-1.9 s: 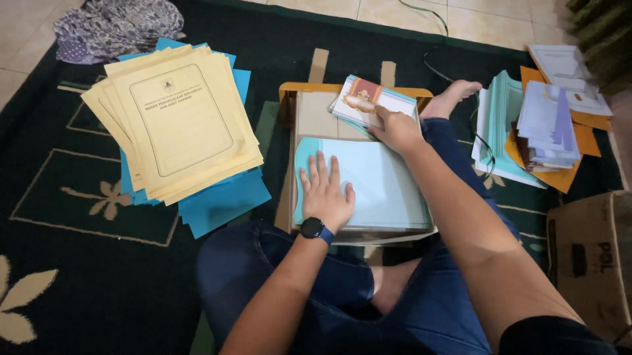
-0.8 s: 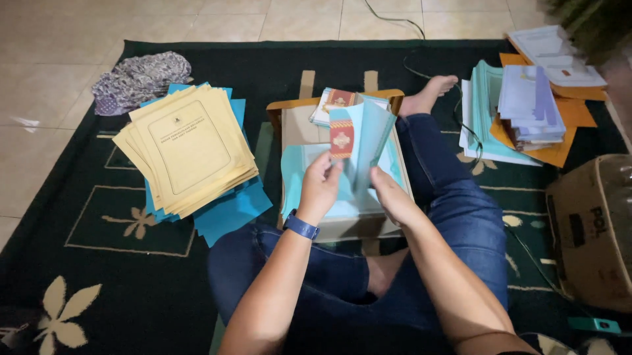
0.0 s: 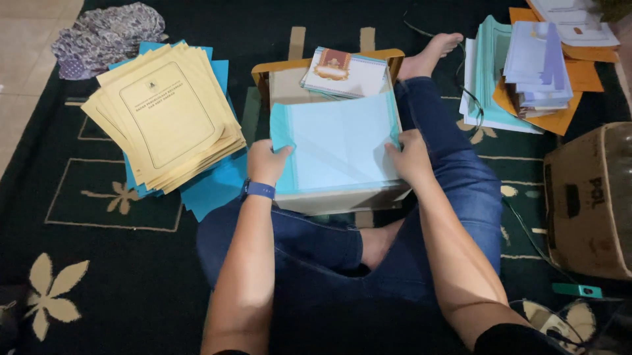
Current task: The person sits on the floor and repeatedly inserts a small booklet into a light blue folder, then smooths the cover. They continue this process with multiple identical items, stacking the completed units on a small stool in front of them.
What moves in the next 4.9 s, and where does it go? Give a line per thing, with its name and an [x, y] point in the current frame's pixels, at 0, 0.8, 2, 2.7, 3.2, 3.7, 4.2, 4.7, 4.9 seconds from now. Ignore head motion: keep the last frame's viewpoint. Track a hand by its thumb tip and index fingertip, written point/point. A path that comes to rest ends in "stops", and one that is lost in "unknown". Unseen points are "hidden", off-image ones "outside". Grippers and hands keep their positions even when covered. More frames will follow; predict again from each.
light blue folded invitation card: [336, 143] [336, 152] [317, 154] stops
light blue folded invitation card: [346, 73] [346, 73] [346, 73] [346, 73] [346, 73] [346, 73] [346, 72] [360, 127] [355, 133]
left hand: [289, 146]/[281, 152] [295, 158]/[277, 156] [318, 150]/[305, 129] [316, 149]/[302, 125] [311, 149]/[294, 127] [305, 148]/[292, 126] [309, 143]/[297, 122] [337, 137]/[332, 119] [333, 138]/[332, 129]
right hand: [389, 144]/[396, 142] [339, 159]/[337, 135] [337, 159]/[339, 136] [333, 170]/[336, 146] [322, 162]/[331, 138] [426, 59]/[442, 59] [349, 83]/[352, 83] [379, 131]/[387, 123] [375, 139]/[373, 134]

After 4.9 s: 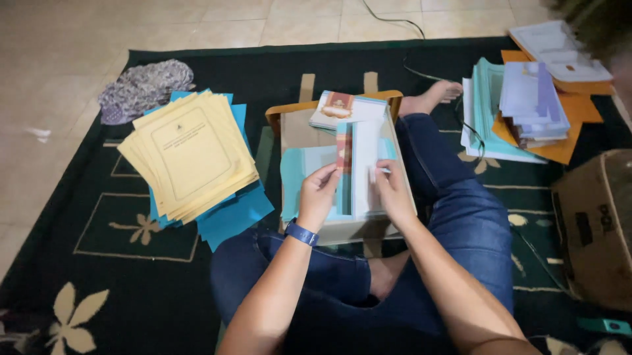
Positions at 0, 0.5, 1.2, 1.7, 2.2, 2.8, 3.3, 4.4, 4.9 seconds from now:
light blue folded invitation card: [359, 168] [342, 151] [340, 172] [339, 175] [335, 179] stops
left hand: [339, 173]/[338, 164] [309, 162]/[283, 142] [298, 177]/[289, 183] [299, 179]/[274, 162] [322, 169]/[302, 156] [315, 175]/[302, 156] [317, 176]/[302, 157] [315, 173]/[298, 155] [316, 177]/[294, 156]
right hand: [379, 172]/[376, 167] [377, 171]/[380, 168] [380, 185]/[394, 164] [340, 178]/[337, 159] [339, 180]/[340, 160] [338, 182]/[341, 161] [339, 193]/[343, 172] [346, 174]/[365, 149] [343, 169]/[340, 145]

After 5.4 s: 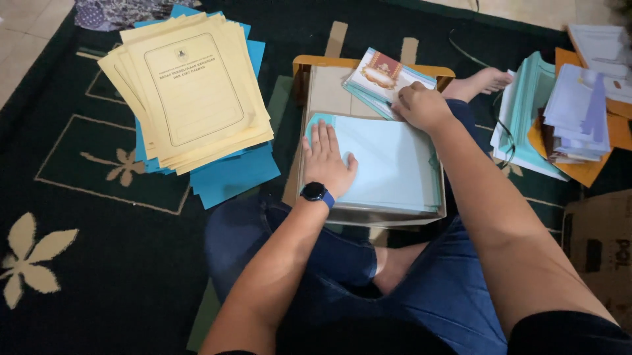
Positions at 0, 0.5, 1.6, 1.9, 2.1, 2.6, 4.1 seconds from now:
light blue folded invitation card: [391, 82] [422, 92] [400, 124] [378, 140] [371, 148] [372, 155] [368, 157]
left hand: [350, 155]/[329, 127] [351, 135]/[341, 132] [351, 121]/[333, 114] [329, 138]/[313, 149] [326, 148]/[312, 156] [324, 159]/[312, 153] [351, 150]/[337, 122]
right hand: [393, 107]/[401, 96] [444, 122]/[454, 106] [439, 143]/[445, 143] [424, 158]/[430, 152] [416, 160]/[432, 153] [377, 163]/[378, 140] [371, 140]/[375, 119]

